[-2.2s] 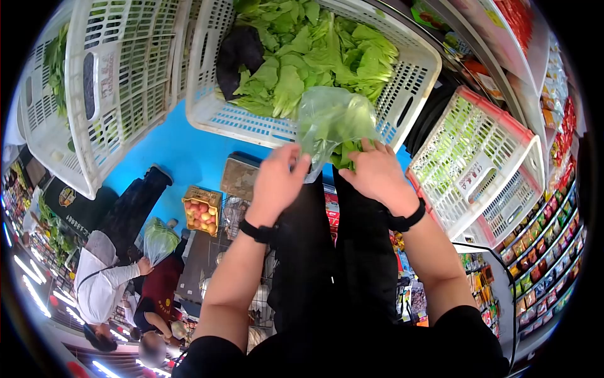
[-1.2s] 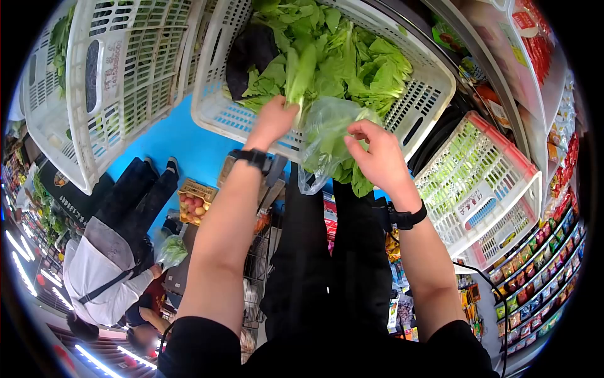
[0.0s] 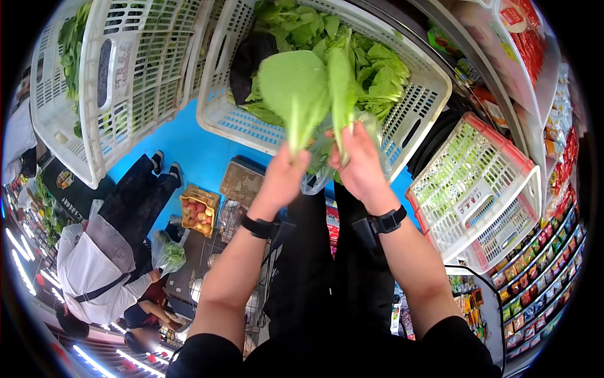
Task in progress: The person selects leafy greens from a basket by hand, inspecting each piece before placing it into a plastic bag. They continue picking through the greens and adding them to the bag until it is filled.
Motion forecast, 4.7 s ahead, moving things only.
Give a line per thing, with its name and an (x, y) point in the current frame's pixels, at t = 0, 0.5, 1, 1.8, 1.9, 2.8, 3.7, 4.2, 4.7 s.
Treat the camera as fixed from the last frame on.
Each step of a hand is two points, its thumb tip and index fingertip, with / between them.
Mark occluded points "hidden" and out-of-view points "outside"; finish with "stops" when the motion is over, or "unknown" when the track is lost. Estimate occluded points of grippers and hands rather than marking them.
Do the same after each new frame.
broad-leafed bok choy: (342, 90) (409, 115) (416, 119) (410, 117) (409, 117) (399, 121) (429, 151) (426, 155) (440, 162)
broad-leafed bok choy: hidden hidden (314, 89) (308, 95) (308, 97) (281, 98) (332, 103) (357, 111) (338, 110)
left hand: (309, 147)/(312, 138) (291, 120)/(287, 119) (306, 114)/(294, 114) (300, 128)/(289, 129) (306, 129)/(296, 131) (280, 146)/(302, 142) (339, 173)/(338, 157) (362, 183)/(354, 166) (356, 173)/(352, 156)
right hand: (342, 127)/(339, 122) (393, 137)/(391, 126) (403, 147)/(400, 133) (396, 152)/(384, 135) (393, 150)/(383, 134) (369, 160)/(364, 140) (396, 180)/(394, 161) (378, 171)/(383, 152) (380, 167)/(388, 152)

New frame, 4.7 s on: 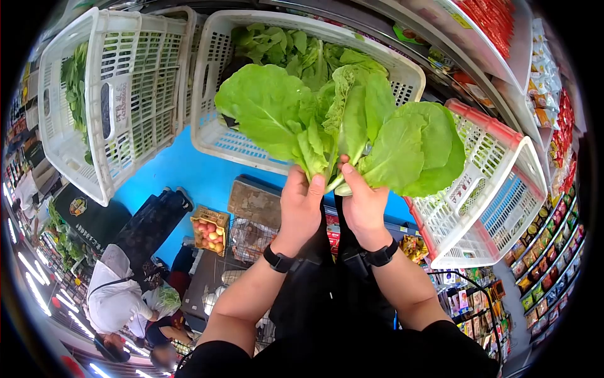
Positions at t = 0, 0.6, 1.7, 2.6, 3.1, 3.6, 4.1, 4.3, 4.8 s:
clear plastic bag: (315, 145) (315, 145) (315, 145) (315, 145) (315, 145) (328, 146) (322, 139) (317, 142) (327, 142)
broad-leafed bok choy: (408, 151) (413, 167) (398, 131) (398, 166) (397, 174) (357, 225) (329, 184) (328, 176) (338, 152)
broad-leafed bok choy: (297, 118) (317, 115) (312, 111) (376, 110) (374, 137) (345, 218) (324, 184) (324, 176) hidden
left hand: (320, 173)/(317, 159) (318, 168)/(307, 141) (337, 179)/(325, 149) (347, 197)/(337, 180) (348, 209)/(349, 193) (302, 181)/(298, 178) (294, 176)/(296, 175) (295, 176)/(297, 176) (314, 197)/(311, 195)
right hand: (346, 165)/(353, 149) (343, 175)/(351, 156) (347, 160)/(353, 142) (345, 194)/(338, 150) (363, 208)/(377, 163) (351, 214)/(345, 193) (336, 164)/(318, 161) (346, 150)/(328, 140) (321, 192)/(328, 164)

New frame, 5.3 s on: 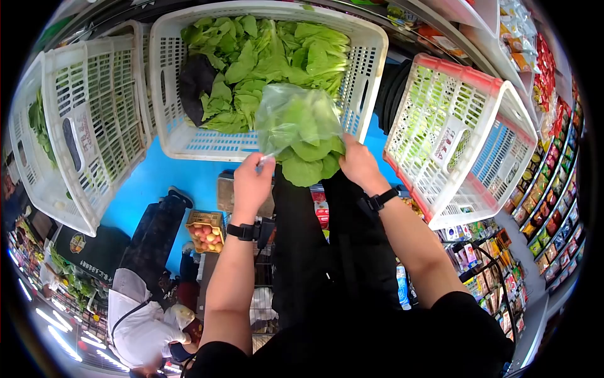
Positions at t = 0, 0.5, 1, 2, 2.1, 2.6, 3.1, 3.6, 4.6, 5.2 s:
clear plastic bag: (298, 123) (304, 123) (319, 128) (308, 127) stops
broad-leafed bok choy: (306, 149) (309, 146) (319, 148) hidden hidden hidden hidden hidden hidden hidden
long-stemmed bok choy: hidden hidden hidden hidden hidden (268, 65) (275, 60) (267, 39) (295, 97) (293, 107)
left hand: (272, 158)/(265, 162) (256, 148)/(258, 154) (277, 157)/(277, 162) (253, 112)/(245, 110) (247, 95)/(239, 91) (285, 50)/(276, 37) (282, 96)/(285, 81) (287, 97)/(292, 97) (265, 123)/(298, 116) (295, 133)/(311, 128)
right hand: (343, 155)/(348, 140) (351, 144)/(349, 135) (372, 163)/(371, 158) (367, 158)/(371, 151) (364, 157)/(367, 151) (352, 149)/(353, 145) (308, 67)/(322, 56) (310, 71)/(314, 58) (358, 103)/(373, 80) (340, 104)/(325, 96)

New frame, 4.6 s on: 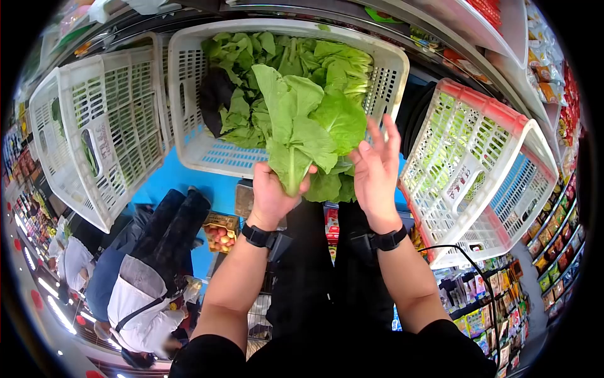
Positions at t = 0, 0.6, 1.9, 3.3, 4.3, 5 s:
clear plastic bag: (330, 175) (330, 175) (328, 149) (339, 149) (326, 152) (333, 151)
long-stemmed bok choy: (302, 128) (299, 138) (350, 203) (340, 170) (331, 171) (343, 169)
left hand: (270, 153)/(303, 148) (299, 165)/(317, 160) (316, 158)/(307, 137) (333, 147)/(332, 143) (289, 184)/(277, 149) (305, 188)/(307, 191)
right hand: (364, 140)/(385, 113) (346, 140)/(333, 128) (355, 224)/(365, 193) (335, 198)/(344, 168) (364, 181)/(377, 165) (383, 174)/(386, 165)

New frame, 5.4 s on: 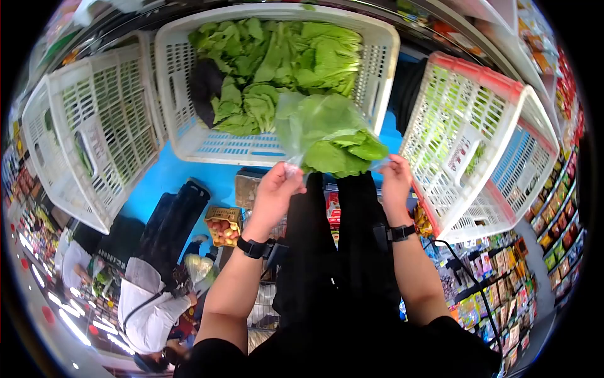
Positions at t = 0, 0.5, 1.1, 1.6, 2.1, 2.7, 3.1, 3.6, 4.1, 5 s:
clear plastic bag: (326, 130) (320, 138) (301, 159) stops
fan-shaped bok choy: hidden (259, 104) (259, 104) (259, 101) (252, 98) (224, 104) (238, 94) (260, 91) (261, 88) (273, 116)
slender bok choy: hidden hidden hidden hidden hidden hidden hidden (218, 105) (200, 107) (207, 117)
left hand: (298, 172)/(301, 170) (249, 138)/(247, 137) (271, 131)/(271, 126) (279, 131)/(278, 119) (274, 131)/(272, 117) (246, 161)/(248, 144) (232, 148)/(221, 134) (219, 144)/(223, 129) (202, 154)/(216, 138) (231, 160)/(247, 146)
right hand: (383, 165)/(389, 154) (377, 179)/(380, 171) (354, 186)/(352, 181) (349, 187)/(347, 182) (347, 186)/(346, 181) (256, 128)/(259, 118) (274, 122)/(272, 108) (285, 137)/(284, 113) (294, 140)/(292, 116) (343, 133)/(336, 122)

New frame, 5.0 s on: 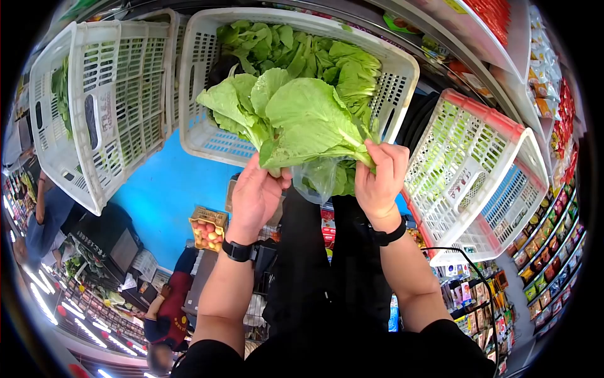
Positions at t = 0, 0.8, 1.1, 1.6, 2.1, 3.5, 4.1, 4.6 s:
fan-shaped bok choy: (316, 123) (287, 129) (289, 128) (292, 132) (300, 132) (354, 115) (375, 86) (385, 90)
slender bok choy: (241, 112) (259, 129) (263, 130) (266, 133) (277, 132) (332, 115) (359, 93) (370, 94)
left hand: (258, 159)/(275, 148) (268, 164)/(286, 152) (270, 164)/(287, 151) (273, 166)/(291, 156) (277, 164)/(296, 146) (329, 177)/(331, 148) (275, 132)/(271, 132) (287, 142)/(280, 128)
right hand: (367, 151)/(368, 139) (308, 214)/(303, 202) (311, 184)/(301, 171) (323, 164)/(321, 138) (314, 175)/(310, 157) (353, 144)/(337, 128) (365, 112)/(363, 103) (378, 113)/(374, 107)

